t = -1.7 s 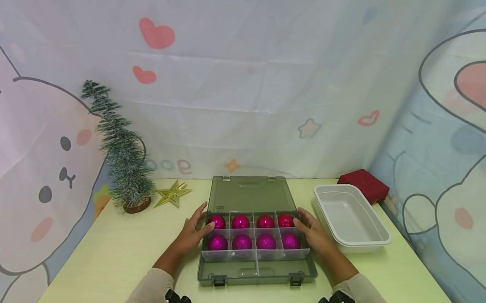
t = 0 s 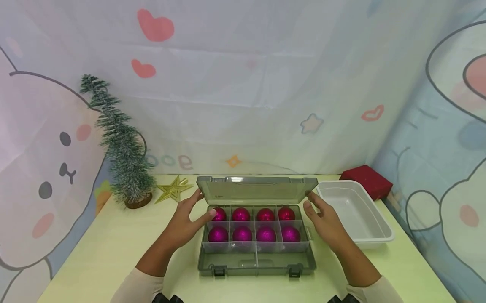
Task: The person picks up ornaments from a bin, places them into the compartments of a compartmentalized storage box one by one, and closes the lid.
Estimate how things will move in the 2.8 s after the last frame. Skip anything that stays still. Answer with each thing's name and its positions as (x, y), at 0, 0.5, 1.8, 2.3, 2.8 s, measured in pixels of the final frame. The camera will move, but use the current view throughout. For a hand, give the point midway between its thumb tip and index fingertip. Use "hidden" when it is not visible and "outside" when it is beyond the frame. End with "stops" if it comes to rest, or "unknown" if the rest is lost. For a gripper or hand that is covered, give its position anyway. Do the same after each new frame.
translucent gray compartment storage box with hinged lid: (257, 223) (256, 232) stops
left hand: (207, 196) (204, 216) (216, 255) (218, 257) (220, 257)
right hand: (300, 193) (306, 211) (290, 254) stops

